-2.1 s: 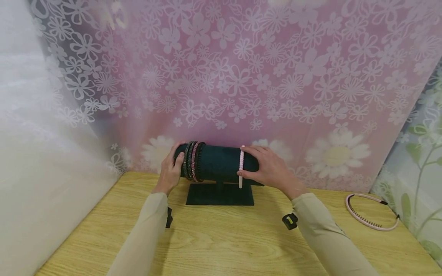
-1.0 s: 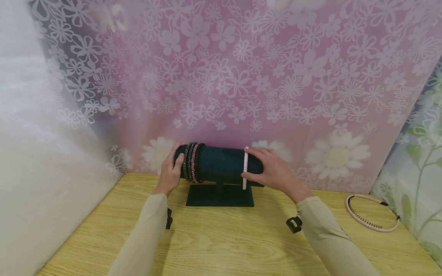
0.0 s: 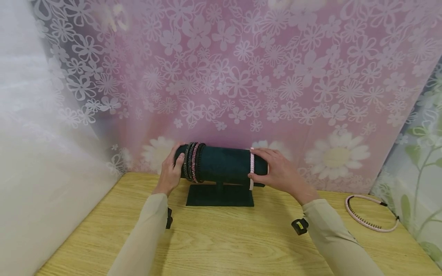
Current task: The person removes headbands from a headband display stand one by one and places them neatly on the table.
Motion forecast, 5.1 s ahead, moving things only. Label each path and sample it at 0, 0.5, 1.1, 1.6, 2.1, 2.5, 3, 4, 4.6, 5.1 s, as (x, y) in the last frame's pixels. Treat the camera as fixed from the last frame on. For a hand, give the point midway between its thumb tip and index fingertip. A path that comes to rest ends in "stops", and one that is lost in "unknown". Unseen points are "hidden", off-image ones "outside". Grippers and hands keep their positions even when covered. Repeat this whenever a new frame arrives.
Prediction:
light pink toothed headband: (252, 168) (255, 168) (259, 168) (262, 168) (263, 166) (263, 166) (265, 167) (295, 175) (309, 190) (314, 198)
right hand: (254, 163) (257, 164) (260, 164) (262, 164) (264, 166) (268, 171) (271, 173) (296, 185) (309, 201) (313, 207)

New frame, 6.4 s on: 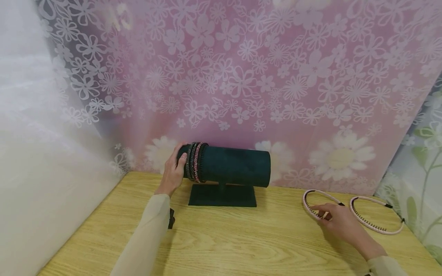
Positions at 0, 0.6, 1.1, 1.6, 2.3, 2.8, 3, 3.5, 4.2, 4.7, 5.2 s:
right hand: (317, 215) (320, 218) (320, 212) (315, 200) (306, 191) (297, 183) (294, 181) (283, 175) (268, 170) (257, 166) (250, 162)

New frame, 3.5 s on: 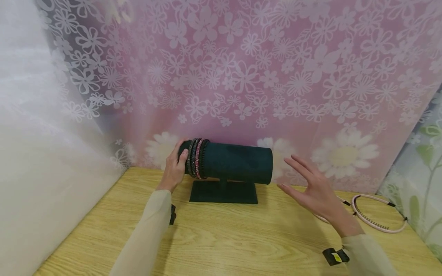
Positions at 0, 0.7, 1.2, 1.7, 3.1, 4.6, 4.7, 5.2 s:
right hand: (286, 173) (271, 167) (259, 163) (252, 159) (225, 153) (206, 153) stops

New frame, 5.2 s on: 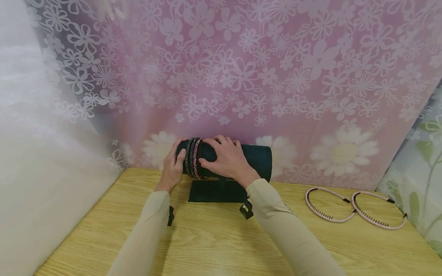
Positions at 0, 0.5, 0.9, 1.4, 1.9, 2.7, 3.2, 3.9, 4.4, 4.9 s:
black toothed headband: (200, 159) (201, 158) (202, 158) (205, 158) (208, 158) (215, 159) (219, 159) (225, 160) (229, 160) (231, 160)
right hand: (207, 150) (207, 151) (207, 151) (209, 151) (212, 151) (219, 151) (221, 152) (227, 152) (232, 153) (234, 153)

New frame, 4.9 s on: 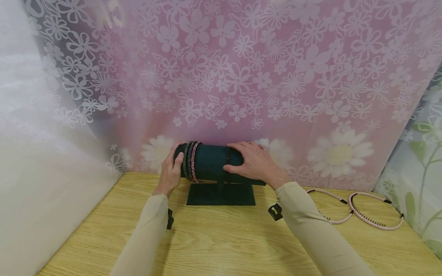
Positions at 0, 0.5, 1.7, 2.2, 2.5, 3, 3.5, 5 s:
black toothed headband: (228, 163) (230, 163) (241, 164) (244, 164) (247, 164) (251, 165) (255, 166) (261, 166)
right hand: (231, 156) (233, 156) (243, 158) (246, 159) (249, 159) (253, 159) (257, 159) (262, 159)

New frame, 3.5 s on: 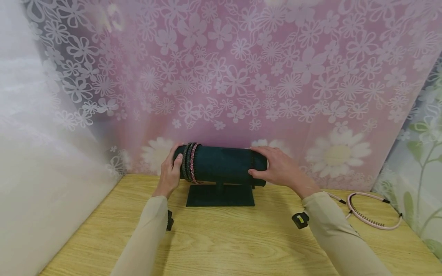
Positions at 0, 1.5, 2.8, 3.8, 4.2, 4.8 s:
black toothed headband: (253, 166) (260, 166) (267, 167) (280, 176) (282, 186) (281, 193)
right hand: (255, 160) (260, 160) (273, 167) (288, 178) (289, 188) (284, 203)

